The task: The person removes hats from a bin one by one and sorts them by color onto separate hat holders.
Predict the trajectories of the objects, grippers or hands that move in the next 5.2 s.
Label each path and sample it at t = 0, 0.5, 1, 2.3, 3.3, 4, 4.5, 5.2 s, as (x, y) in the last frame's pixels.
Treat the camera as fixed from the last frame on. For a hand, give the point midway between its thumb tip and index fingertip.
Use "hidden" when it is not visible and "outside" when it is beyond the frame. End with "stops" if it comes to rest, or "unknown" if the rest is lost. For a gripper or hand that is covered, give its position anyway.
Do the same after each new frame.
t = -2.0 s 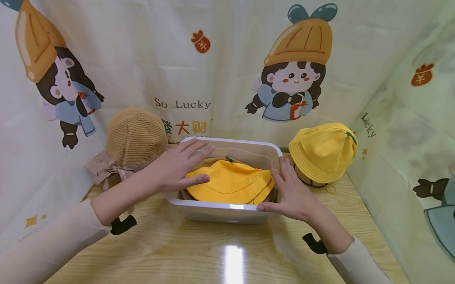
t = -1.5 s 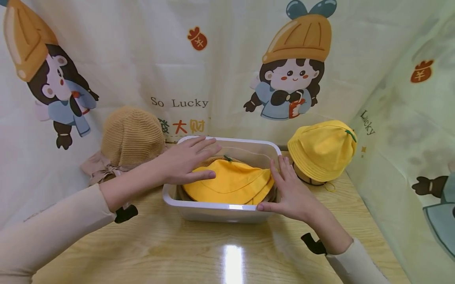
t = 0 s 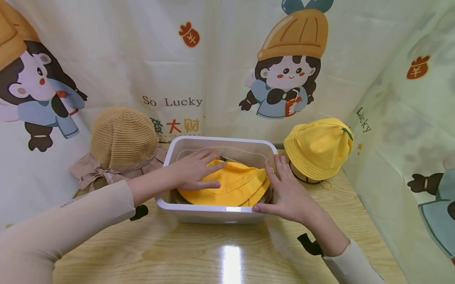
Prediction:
left hand: (223, 176) (228, 177) (228, 174) (224, 161) (214, 169) (197, 186) stops

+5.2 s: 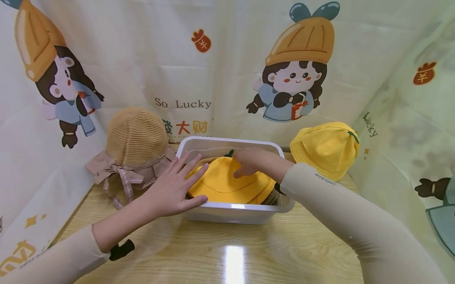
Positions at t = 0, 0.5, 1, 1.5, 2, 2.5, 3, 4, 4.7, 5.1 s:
yellow bucket hat with green sprout: (229, 182) (229, 182) (230, 182) (233, 178) (239, 172) (248, 159) (262, 143) (316, 105) (363, 86) (363, 99)
right hand: (233, 169) (236, 171) (238, 165) (240, 157) (246, 146) (260, 137) (278, 117) (343, 74) (414, 41) (407, 62)

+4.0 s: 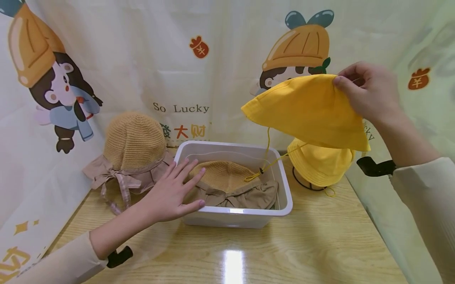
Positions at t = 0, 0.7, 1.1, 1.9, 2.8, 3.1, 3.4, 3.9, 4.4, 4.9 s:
yellow bucket hat with green sprout: (311, 110) (356, 92) (357, 104) hidden (350, 126) (339, 135) (336, 136) (335, 139) (333, 148) (328, 146)
right hand: (337, 80) (405, 49) (399, 68) unknown

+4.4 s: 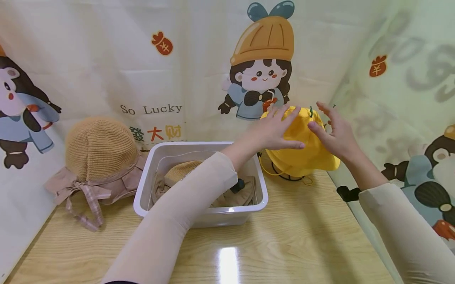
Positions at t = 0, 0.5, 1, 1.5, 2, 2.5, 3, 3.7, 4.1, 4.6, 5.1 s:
yellow bucket hat with green sprout: (302, 139) (298, 138) (297, 137) (295, 140) (293, 143) stops
left hand: (304, 125) (304, 128) (307, 128) (303, 132) (297, 137) (292, 139) (290, 141) (298, 140) (297, 140) stops
right hand: (315, 111) (312, 112) (313, 112) (313, 117) (312, 123) (307, 130) (309, 132) (310, 118) (307, 117) (308, 120) (308, 131)

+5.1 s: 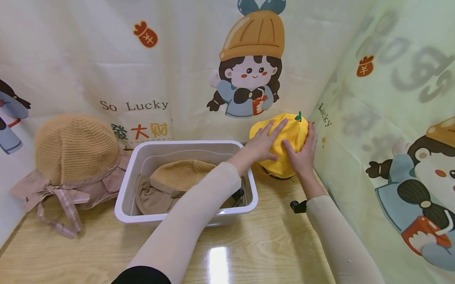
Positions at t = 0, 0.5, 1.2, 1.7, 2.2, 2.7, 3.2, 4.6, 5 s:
left hand: (284, 139) (282, 126) (241, 128) (203, 146) (191, 157) (189, 170) (194, 181) unknown
right hand: (298, 130) (300, 133) (285, 134) (250, 159) (232, 185) (228, 188) stops

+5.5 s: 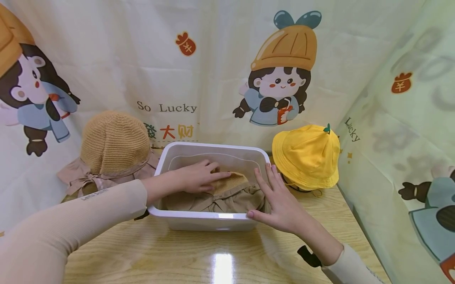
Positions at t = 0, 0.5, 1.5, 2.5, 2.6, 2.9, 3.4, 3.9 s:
tan straw hat with brown fabric brim: (215, 193) (215, 191) (215, 191) (212, 178) (211, 172) (210, 161) (208, 152) (199, 147)
left hand: (222, 183) (218, 174) (215, 175) (211, 147) (210, 144) (209, 135) (200, 120) (192, 111)

